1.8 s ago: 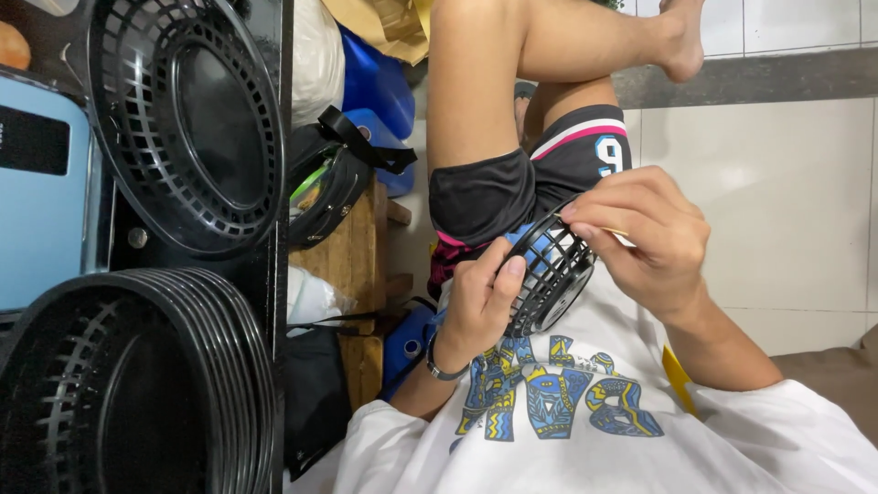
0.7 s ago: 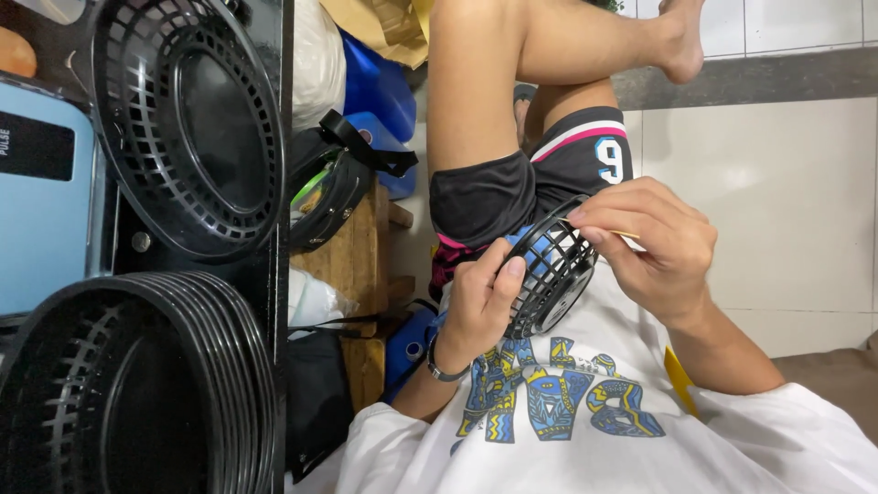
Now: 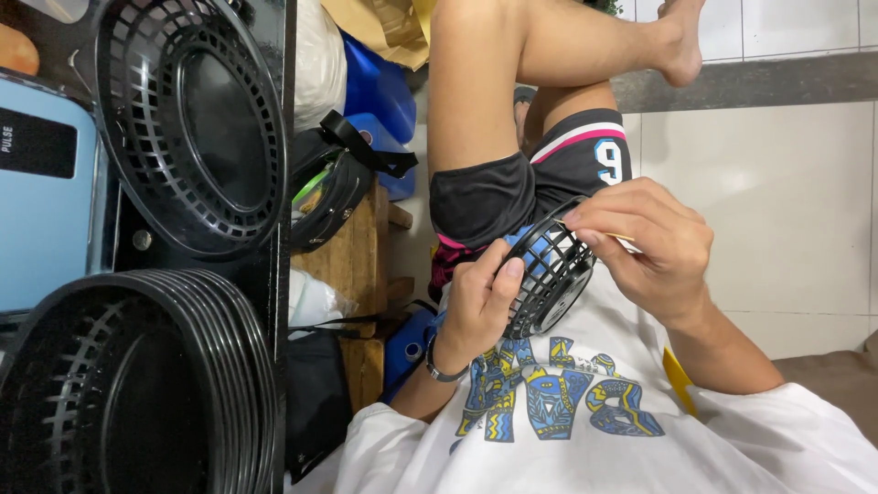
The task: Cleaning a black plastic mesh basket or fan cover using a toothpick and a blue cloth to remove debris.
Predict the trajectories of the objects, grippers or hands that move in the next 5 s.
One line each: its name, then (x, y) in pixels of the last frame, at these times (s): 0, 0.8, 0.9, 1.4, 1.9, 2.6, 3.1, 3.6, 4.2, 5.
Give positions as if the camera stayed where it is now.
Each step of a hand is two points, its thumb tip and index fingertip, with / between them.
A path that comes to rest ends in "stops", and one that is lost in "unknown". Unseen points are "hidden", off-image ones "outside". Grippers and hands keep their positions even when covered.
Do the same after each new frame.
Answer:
black plastic mesh basket: (546, 276) (544, 276) (544, 276) (544, 276) (547, 276) (542, 272) (543, 273) (543, 273) (544, 273) (524, 260)
wooden toothpick: (601, 231) (594, 226) (594, 225) (593, 223) (600, 226) (583, 228) (586, 225) (588, 222) (592, 223) (578, 184)
left hand: (511, 260)/(514, 288) (508, 255)/(511, 285) (510, 255)/(513, 285) (511, 256)/(515, 285) (516, 258)/(516, 286) (508, 253)/(514, 281) (509, 256)/(513, 283) (508, 255)/(512, 283) (508, 255)/(513, 280) (477, 246)/(487, 249)
right hand: (575, 220)/(568, 222) (569, 214)/(562, 217) (569, 214)/(562, 218) (568, 214)/(561, 216) (573, 218)/(564, 219) (563, 220)/(556, 219) (563, 216)/(557, 215) (565, 214)/(556, 214) (568, 211)/(561, 212) (568, 179)/(560, 185)

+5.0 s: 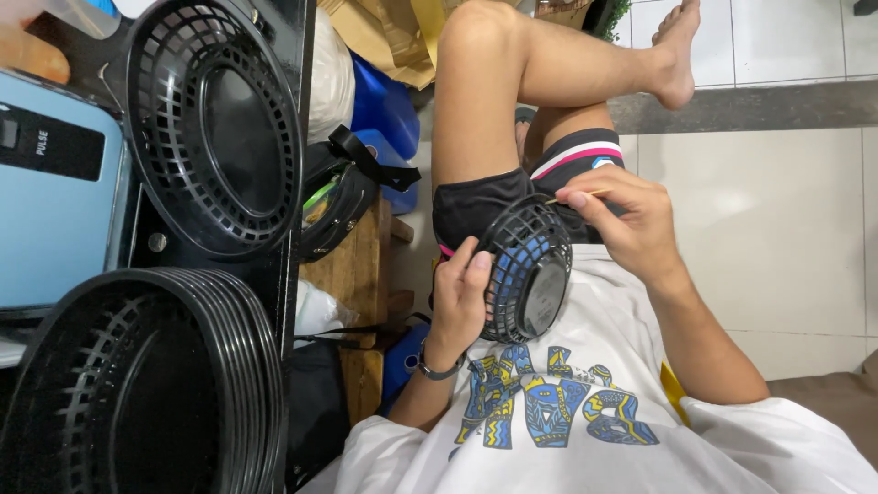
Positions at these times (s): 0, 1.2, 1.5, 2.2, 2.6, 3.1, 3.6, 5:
wooden toothpick: (576, 196) (552, 222) (549, 234) (570, 238) stops
left hand: (479, 255)/(488, 259) (447, 267)/(467, 287) (461, 262)/(471, 245) (507, 261)/(520, 244) (505, 255)/(520, 241) (510, 251)/(523, 232) (517, 253)/(531, 233) (529, 264)/(532, 232)
right hand: (567, 192)/(559, 197) (559, 220)/(550, 219) (557, 230)/(547, 226) (577, 239)/(569, 235) (581, 241)/(570, 238) (576, 237)/(565, 237) stops

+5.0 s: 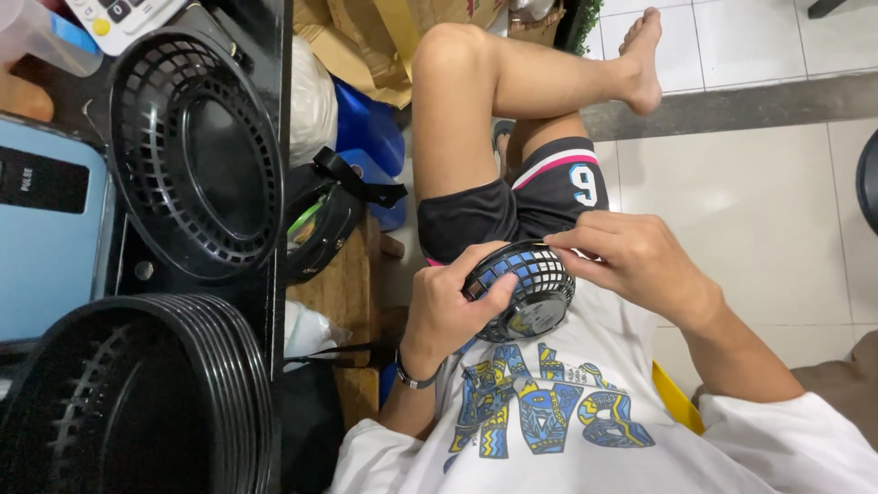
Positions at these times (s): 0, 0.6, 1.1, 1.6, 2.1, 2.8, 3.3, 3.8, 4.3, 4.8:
black plastic mesh basket: (520, 290) (520, 289) (523, 289) (524, 286) (538, 292) (534, 290) (539, 290) (534, 291) (525, 287) (526, 286)
wooden toothpick: (547, 243) (540, 243) (542, 241) (548, 238) (566, 256) (567, 256) (566, 253) (568, 254) (556, 245) (559, 245)
left hand: (514, 274)/(514, 244) (529, 287)/(513, 241) (529, 288)/(513, 241) (531, 288)/(511, 242) (553, 308)/(532, 260) (541, 307)/(528, 264) (543, 313)/(529, 266) (536, 310)/(524, 261) (526, 298)/(511, 254) (528, 295)/(513, 251)
right hand: (558, 244)/(550, 247) (548, 245)/(544, 248) (551, 238)/(548, 245) (552, 242)/(559, 249) (573, 262)/(582, 261) (563, 258)/(573, 262) (572, 261)/(583, 262) (582, 266)/(581, 255) (565, 262)/(567, 253) (565, 258)/(558, 240)

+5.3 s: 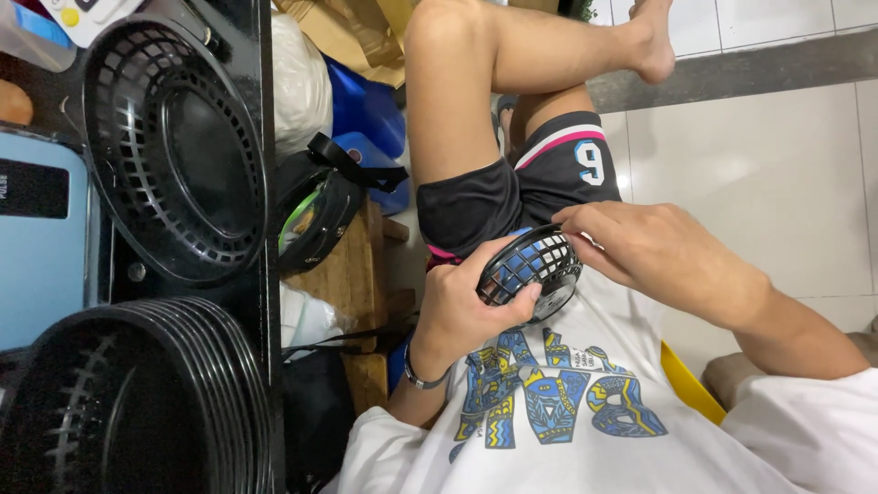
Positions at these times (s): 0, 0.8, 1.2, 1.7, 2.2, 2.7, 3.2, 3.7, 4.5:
black plastic mesh basket: (531, 274) (525, 274) (515, 273) (518, 275) (523, 276) (519, 272) (504, 260) (524, 265) (527, 261)
wooden toothpick: (565, 228) (549, 221) (539, 219) (545, 223) (551, 227) (550, 225) (542, 211) (530, 219) (542, 235)
left hand: (535, 286)/(518, 237) (525, 279)/(513, 232) (509, 271)/(500, 229) (515, 279)/(506, 237) (520, 286)/(506, 239) (509, 281)/(500, 236) (461, 268)/(459, 237) (497, 311)/(485, 240) (507, 286)/(498, 235)
right hand: (574, 242)/(567, 225) (555, 234)/(559, 233) (544, 226)/(536, 224) (557, 230)/(547, 228) (565, 244)/(584, 242) (563, 240)/(568, 231) (546, 213)/(544, 214) (529, 220)/(521, 217) (552, 236)/(541, 233)

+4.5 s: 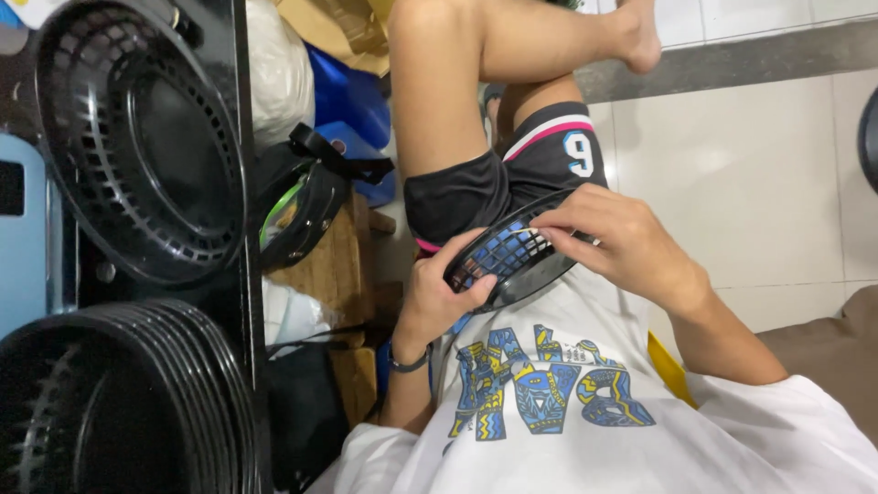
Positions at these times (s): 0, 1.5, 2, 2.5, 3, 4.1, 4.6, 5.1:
black plastic mesh basket: (516, 255) (518, 261) (531, 244) (533, 246) (534, 245) (534, 257) (537, 255) (545, 249)
wooden toothpick: (531, 229) (521, 231) (505, 232) (508, 235) (506, 237) (540, 212) (540, 215) (579, 193)
left hand: (496, 281)/(486, 229) (503, 279)/(496, 231) (511, 272)/(493, 230) (515, 274)/(497, 231) (514, 275)/(495, 231) (522, 279)/(505, 233) stops
right hand: (541, 230)/(530, 227) (528, 231)/(520, 231) (520, 246)/(515, 241) (525, 242)/(517, 239) (523, 243)/(516, 240) (557, 214)/(550, 209) (567, 212)/(558, 208) (598, 195)/(588, 194)

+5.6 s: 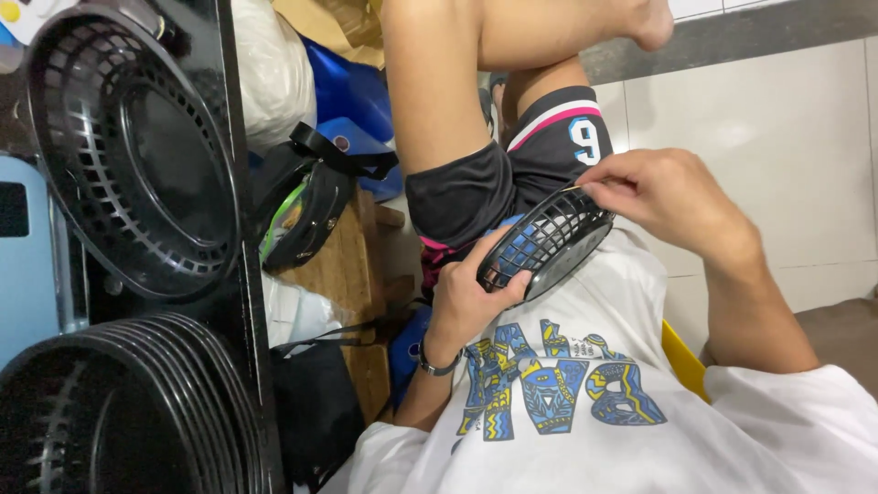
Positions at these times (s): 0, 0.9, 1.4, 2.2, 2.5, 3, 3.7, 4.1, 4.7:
wooden toothpick: (573, 188) (580, 184) (550, 202) (554, 193) (537, 209) (582, 175) (587, 175) (581, 172) (584, 165)
right hand: (596, 187)/(587, 185) (600, 188)/(587, 183) (579, 200)/(566, 193) (571, 199)/(561, 192) (559, 209)/(549, 203) (599, 186)/(591, 175) (604, 177)/(593, 176) (591, 178)/(587, 172) (583, 169)/(572, 124)

